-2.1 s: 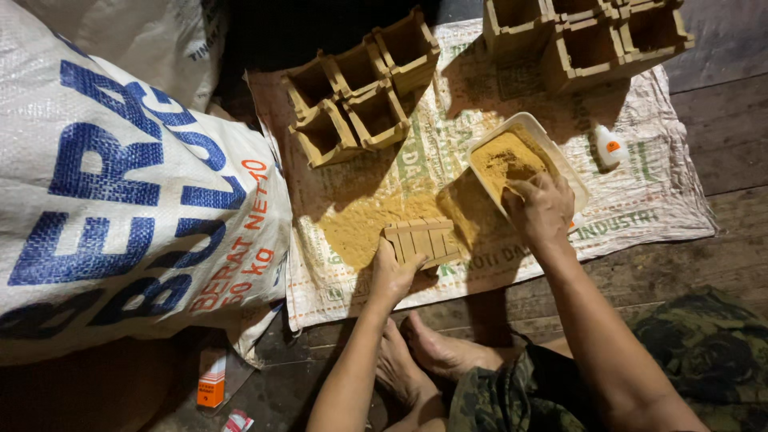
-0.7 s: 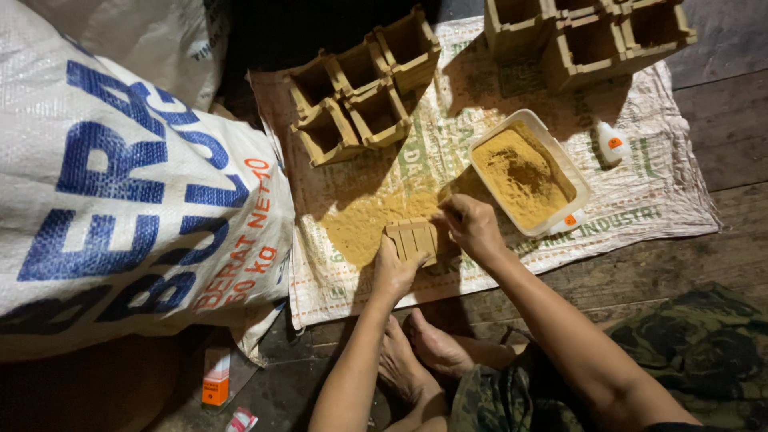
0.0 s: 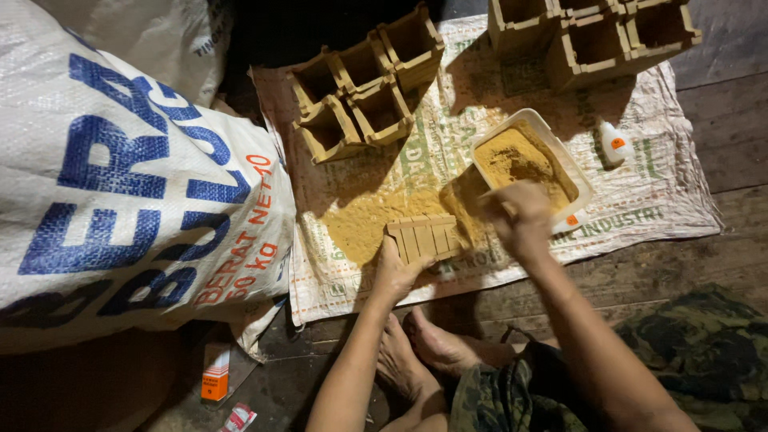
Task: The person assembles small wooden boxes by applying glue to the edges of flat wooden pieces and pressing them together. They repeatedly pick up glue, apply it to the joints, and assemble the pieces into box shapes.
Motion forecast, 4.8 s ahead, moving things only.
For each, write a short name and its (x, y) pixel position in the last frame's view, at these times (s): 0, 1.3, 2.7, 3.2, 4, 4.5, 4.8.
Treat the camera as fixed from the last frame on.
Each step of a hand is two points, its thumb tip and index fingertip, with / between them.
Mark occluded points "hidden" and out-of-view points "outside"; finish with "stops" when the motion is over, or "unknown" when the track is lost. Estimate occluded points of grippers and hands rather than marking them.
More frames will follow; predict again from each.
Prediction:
small grooved wooden box: (424, 239) (425, 241) (432, 238) stops
left hand: (430, 262)/(407, 244) (431, 265)/(408, 247) (442, 273)/(412, 222) (444, 277)/(420, 229) (449, 268)/(428, 239) (437, 273)/(420, 234) (440, 275)/(428, 238)
right hand: (488, 204)/(483, 203) (480, 187)/(479, 185) (417, 261)/(413, 233) (420, 259)/(417, 231) (513, 203)/(513, 202) (450, 215)/(450, 213) (446, 211)/(447, 208)

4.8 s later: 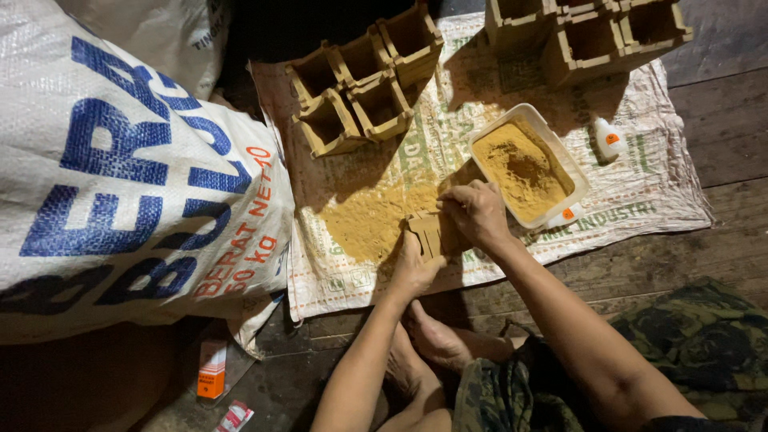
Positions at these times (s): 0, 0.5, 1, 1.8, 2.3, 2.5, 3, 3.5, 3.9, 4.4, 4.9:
left hand: (439, 269)/(427, 233) (448, 263)/(428, 230) (447, 258)/(427, 230) (429, 270)/(427, 224) (447, 261)/(423, 227) (436, 263)/(424, 231) (432, 268)/(420, 224) (448, 263)/(429, 230) stops
right hand: (446, 205)/(447, 201) (459, 189)/(455, 190) (520, 185)/(517, 182) (431, 245)/(434, 235) (445, 211)/(445, 196) (441, 209)/(443, 202) (431, 208)/(443, 203) (499, 169)/(500, 165) (521, 185)/(523, 183) (475, 216)/(478, 208) (458, 222)/(465, 204)

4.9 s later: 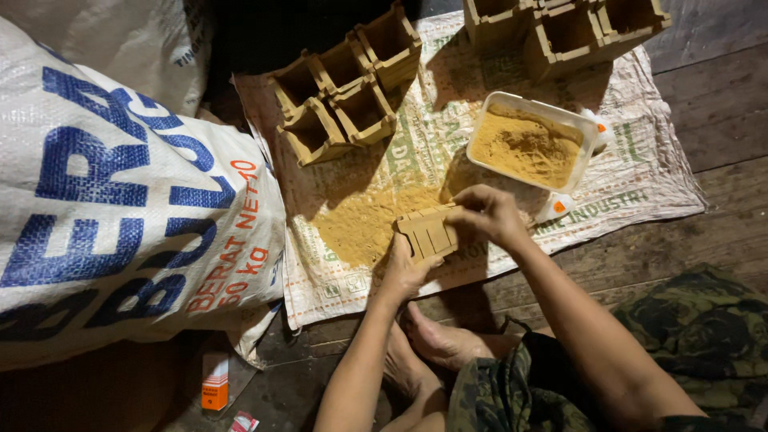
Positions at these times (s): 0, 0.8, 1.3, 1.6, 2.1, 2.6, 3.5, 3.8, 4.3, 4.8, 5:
white glue bottle with orange label: (553, 209) (553, 209) (553, 209) (553, 209) (553, 209) (549, 207) (446, 249) (430, 251) (423, 252) stops
left hand: (441, 262)/(419, 236) (448, 260)/(425, 233) (436, 261)/(419, 236) (439, 265)/(415, 234) (437, 264)/(415, 234) (442, 260)/(421, 235) (441, 270)/(419, 245) (443, 263)/(423, 245) (441, 264)/(419, 252) stops
right hand: (448, 224)/(454, 205) (525, 161)/(525, 167) (448, 219)/(450, 218) (437, 209)/(437, 201) (435, 207)/(436, 201) (551, 226)/(540, 210) (450, 257)/(449, 243) (437, 257)/(437, 245) (425, 256)/(427, 247) stops

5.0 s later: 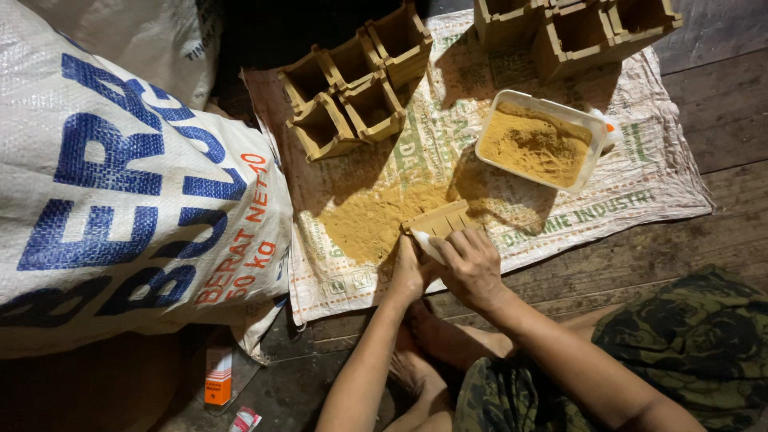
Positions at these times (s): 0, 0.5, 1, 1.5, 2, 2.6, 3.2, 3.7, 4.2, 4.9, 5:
small grooved wooden box: (438, 227) (438, 230) (438, 230) (437, 232) (437, 232) (441, 232) (425, 214) (393, 195) (428, 238) stops
white glue bottle with orange label: (432, 247) (442, 244) (452, 240) (466, 235) (480, 232) (523, 210) (546, 197) stops
left hand: (445, 259)/(422, 248) (453, 260)/(430, 238) (440, 264)/(426, 239) (441, 264)/(424, 247) (444, 263)/(422, 241) (451, 271)/(420, 250) (436, 248)/(416, 225) (406, 224)/(390, 202) (403, 227)/(399, 233) (421, 247)/(415, 240) (417, 247)/(410, 240)
right hand: (434, 252)/(436, 243) (440, 247)/(444, 240) (451, 245)/(457, 237) (470, 235)/(471, 231) (483, 232)/(482, 230) (522, 220)/(529, 209) (547, 217)/(555, 197) (540, 219)/(547, 195) (454, 251)/(457, 238) (516, 167)/(518, 163) (521, 160)/(522, 152)

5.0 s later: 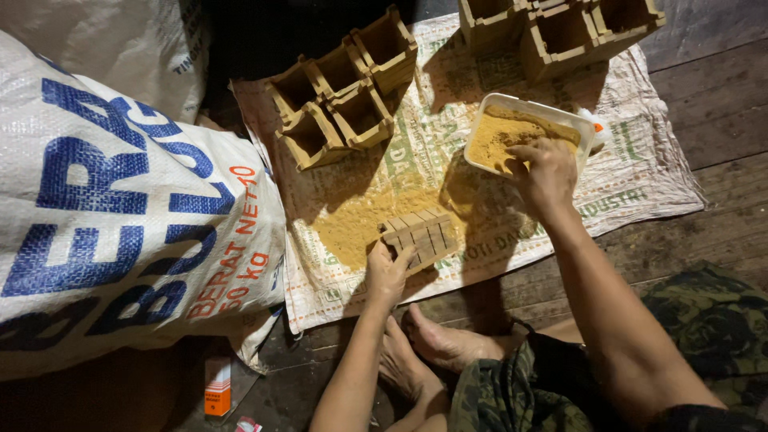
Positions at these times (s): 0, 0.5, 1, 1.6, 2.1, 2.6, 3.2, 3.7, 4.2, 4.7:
left hand: (411, 253)/(404, 246) (415, 258)/(401, 247) (417, 262)/(406, 249) (432, 265)/(408, 259) (429, 265)/(410, 253) (424, 262)/(406, 248) (433, 266)/(412, 251) (436, 263)/(414, 251) (435, 259)/(413, 253) (441, 262)/(416, 253)
right hand: (513, 163)/(513, 155) (464, 213)/(466, 207) (452, 237)/(455, 223) (455, 224)/(453, 212) (442, 240)/(446, 215) (512, 161)/(510, 167) (444, 234)/(449, 222) (440, 230)/(444, 211) (444, 220)/(445, 209) (441, 210)/(448, 201)

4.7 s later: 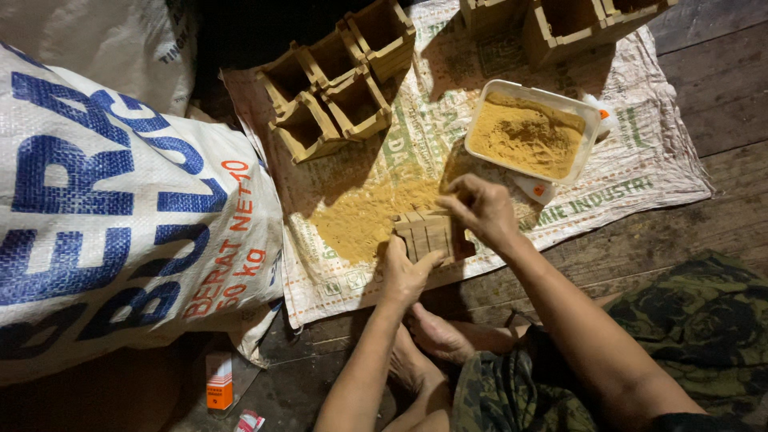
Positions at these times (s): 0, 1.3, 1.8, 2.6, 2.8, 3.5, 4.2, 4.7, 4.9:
left hand: (441, 257)/(415, 248) (426, 257)/(409, 227) (424, 256)/(403, 224) (435, 266)/(419, 232) (438, 257)/(421, 234) (439, 258)/(419, 232) (428, 263)/(426, 237) (429, 257)/(415, 242) (430, 259)/(417, 238)
right hand: (440, 204)/(447, 194) (422, 248)/(420, 215) (411, 258)/(405, 226) (434, 221)/(434, 186) (454, 177)/(454, 169) (455, 208)/(451, 200) (416, 227)/(424, 209) (522, 147)/(516, 146) (525, 154)/(519, 155)

